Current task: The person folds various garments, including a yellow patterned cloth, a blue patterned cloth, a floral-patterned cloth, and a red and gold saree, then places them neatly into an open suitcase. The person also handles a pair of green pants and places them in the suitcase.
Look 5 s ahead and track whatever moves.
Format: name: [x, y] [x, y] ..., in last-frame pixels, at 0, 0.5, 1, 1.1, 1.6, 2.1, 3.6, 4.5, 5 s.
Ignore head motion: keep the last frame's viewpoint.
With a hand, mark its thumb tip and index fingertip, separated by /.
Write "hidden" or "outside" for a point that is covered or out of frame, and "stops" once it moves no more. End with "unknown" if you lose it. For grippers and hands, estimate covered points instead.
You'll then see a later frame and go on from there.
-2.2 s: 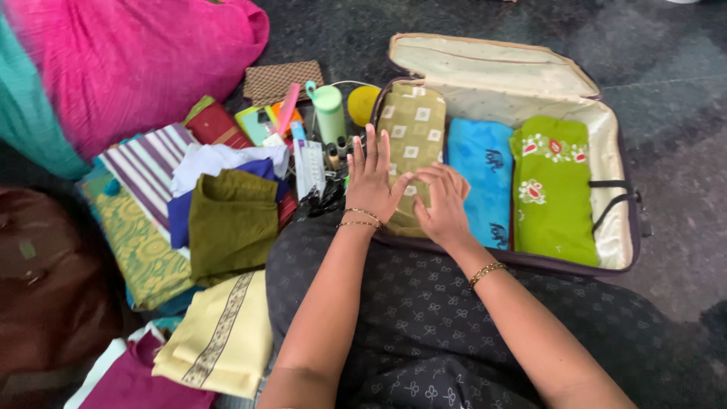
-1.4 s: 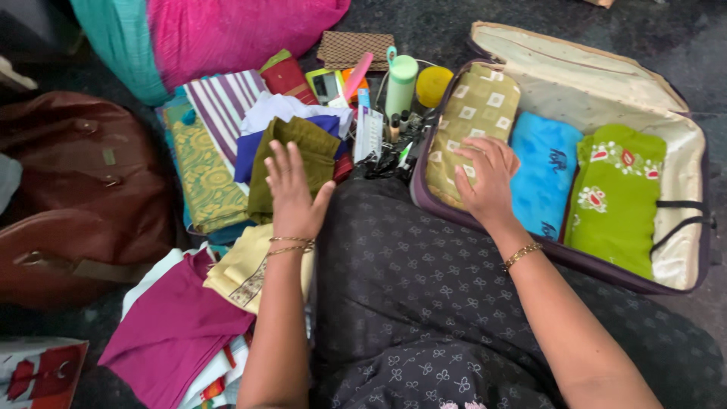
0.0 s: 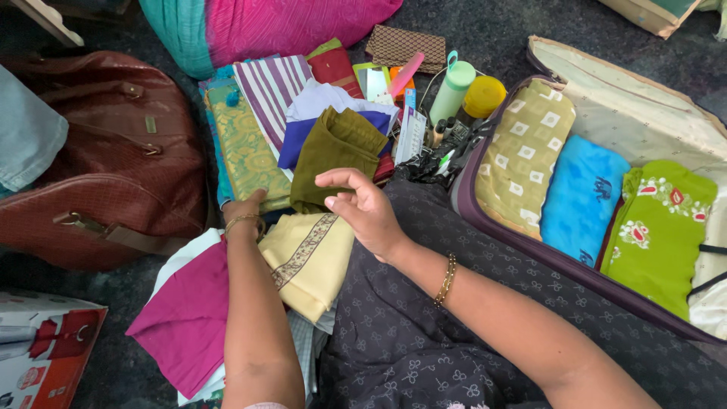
yellow and green floral saree with blue tassels: [243, 150] [239, 142] [234, 115] [259, 103] [445, 153] [518, 204] [589, 247] [620, 198] [613, 238]
left hand: [265, 189]/[240, 200] [231, 172]/[227, 167] [191, 182]/[183, 149] [209, 195]/[207, 151] [362, 245]/[359, 193] [476, 281]/[453, 181] [443, 196]/[517, 203] [544, 202]/[546, 178] [493, 170]/[558, 192]
right hand: [329, 203]/[322, 184] [333, 204]/[326, 190] [354, 183]/[330, 176] [368, 176]/[324, 175] [496, 162]/[445, 147] [516, 208]/[512, 175] [653, 226]/[653, 219] [726, 245]/[682, 187] [658, 248]/[659, 208]

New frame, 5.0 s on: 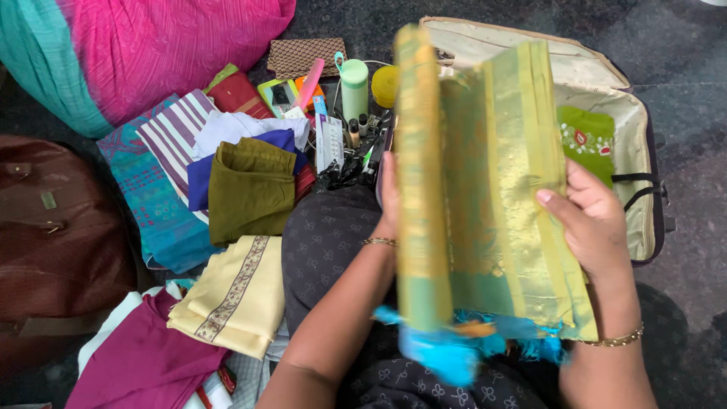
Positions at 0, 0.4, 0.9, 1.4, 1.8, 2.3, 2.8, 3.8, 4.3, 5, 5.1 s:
yellow and green floral saree with blue tassels: [483, 199] [465, 215] [449, 227] [421, 210] [452, 227] [447, 233] [449, 228] [448, 236] [450, 238] [448, 232] [443, 231]
left hand: [387, 156]/[446, 163] [338, 148]/[383, 122] [463, 224]/[428, 185] [455, 225]/[438, 191] [416, 230]/[415, 193] [393, 231]/[395, 189] [398, 222]/[397, 191] [400, 232]/[380, 182] stops
right hand: [542, 193]/[537, 154] [541, 213]/[538, 176] [508, 214]/[497, 190] [438, 256]/[456, 196] [513, 245]/[512, 189] [513, 259]/[530, 202] outside/[365, 336] [487, 263]/[486, 227] [521, 257]/[532, 224] [508, 259]/[514, 213] [493, 260]/[495, 211]

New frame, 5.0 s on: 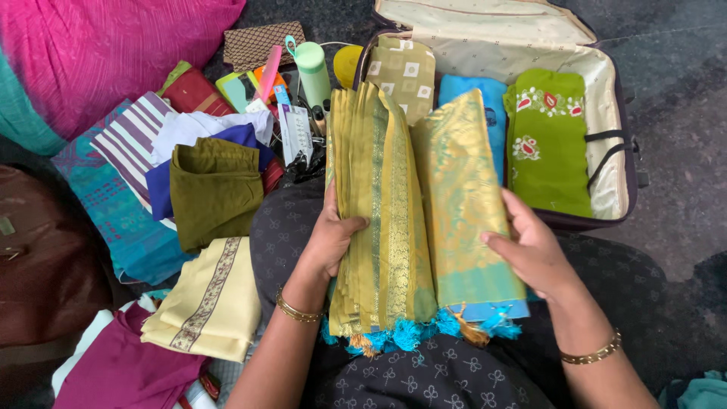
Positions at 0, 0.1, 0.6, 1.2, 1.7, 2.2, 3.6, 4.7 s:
yellow and green floral saree with blue tassels: [420, 216] [415, 215] [383, 207] [385, 212] [367, 215] [371, 221] [491, 145] [483, 119]
left hand: [367, 223]/[348, 168] [369, 223]/[349, 168] [361, 202]/[352, 171] [380, 215]/[352, 210] [330, 204]/[336, 190] [340, 215]/[305, 177] [457, 175]/[427, 102] [453, 147]/[431, 94]
right hand: [482, 237]/[485, 189] [467, 239]/[466, 189] [395, 259]/[393, 205] [405, 252]/[395, 223] [411, 246]/[418, 203] [402, 243]/[397, 215] [530, 173]/[520, 150] [499, 157]/[507, 123]

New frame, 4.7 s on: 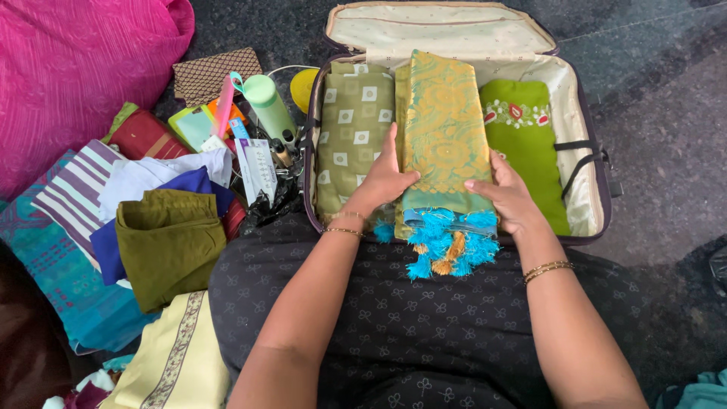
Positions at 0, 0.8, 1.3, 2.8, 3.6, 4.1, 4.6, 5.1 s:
left hand: [418, 174]/[390, 120] [424, 202]/[429, 181] [437, 223]/[418, 234] [418, 207]/[415, 181] [307, 260]/[303, 237] [178, 296]/[158, 273] [102, 325]/[85, 309] [105, 298]/[76, 308]
right hand: [464, 185]/[470, 146] [470, 181]/[469, 175] [446, 227]/[455, 230] [463, 196]/[468, 177] [329, 272]/[314, 253] [177, 313]/[156, 297] [79, 329]/[64, 309] [103, 310]/[103, 299]

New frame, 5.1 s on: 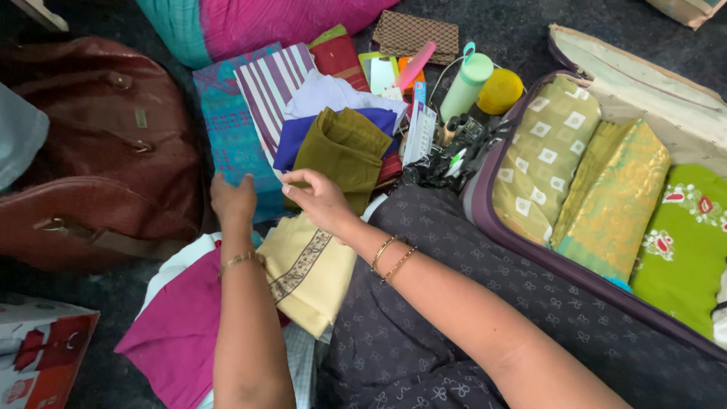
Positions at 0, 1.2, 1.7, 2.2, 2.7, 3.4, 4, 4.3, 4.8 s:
turquoise cloth with pink pattern: [234, 134] [230, 126] [229, 131] [229, 124] [231, 123] [301, 205] [456, 278] [491, 280] [484, 274]
left hand: [249, 177]/[219, 173] [261, 175]/[221, 162] [242, 183]/[205, 193] [252, 177]/[227, 169] [245, 166]/[230, 159] [284, 211]/[261, 187] outside [358, 256]/[334, 223] [363, 269]/[334, 259]
right hand: [283, 188]/[280, 178] [288, 203]/[286, 195] [290, 205]/[288, 197] [289, 206]/[288, 200] [290, 205]/[289, 197] [328, 204]/[337, 152] [565, 295]/[530, 295] [613, 298]/[586, 297] [537, 349]/[526, 297]

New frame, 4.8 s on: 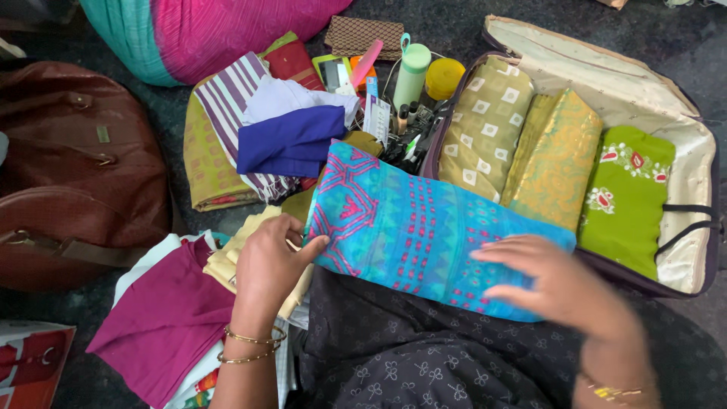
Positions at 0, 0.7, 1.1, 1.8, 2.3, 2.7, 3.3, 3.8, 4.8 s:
turquoise cloth with pink pattern: [437, 236] [432, 224] [450, 216] [445, 212] [501, 168] [508, 161] [478, 182] [500, 180] [534, 161]
left hand: [325, 243]/[298, 237] [347, 164]/[331, 168] [376, 135]/[361, 143] [379, 114]/[358, 108] [431, 55]/[450, 36] [464, 73]/[477, 22] [519, 174]/[549, 132] [465, 144]/[458, 98] [436, 147]/[434, 139]
right hand: [492, 301]/[478, 255] [526, 249]/[527, 216] [427, 258]/[464, 200] [571, 205]/[561, 177] [653, 157]/[652, 139] [627, 142]/[623, 123] [524, 172]/[559, 121] [574, 143]/[572, 124] [637, 105]/[635, 84]

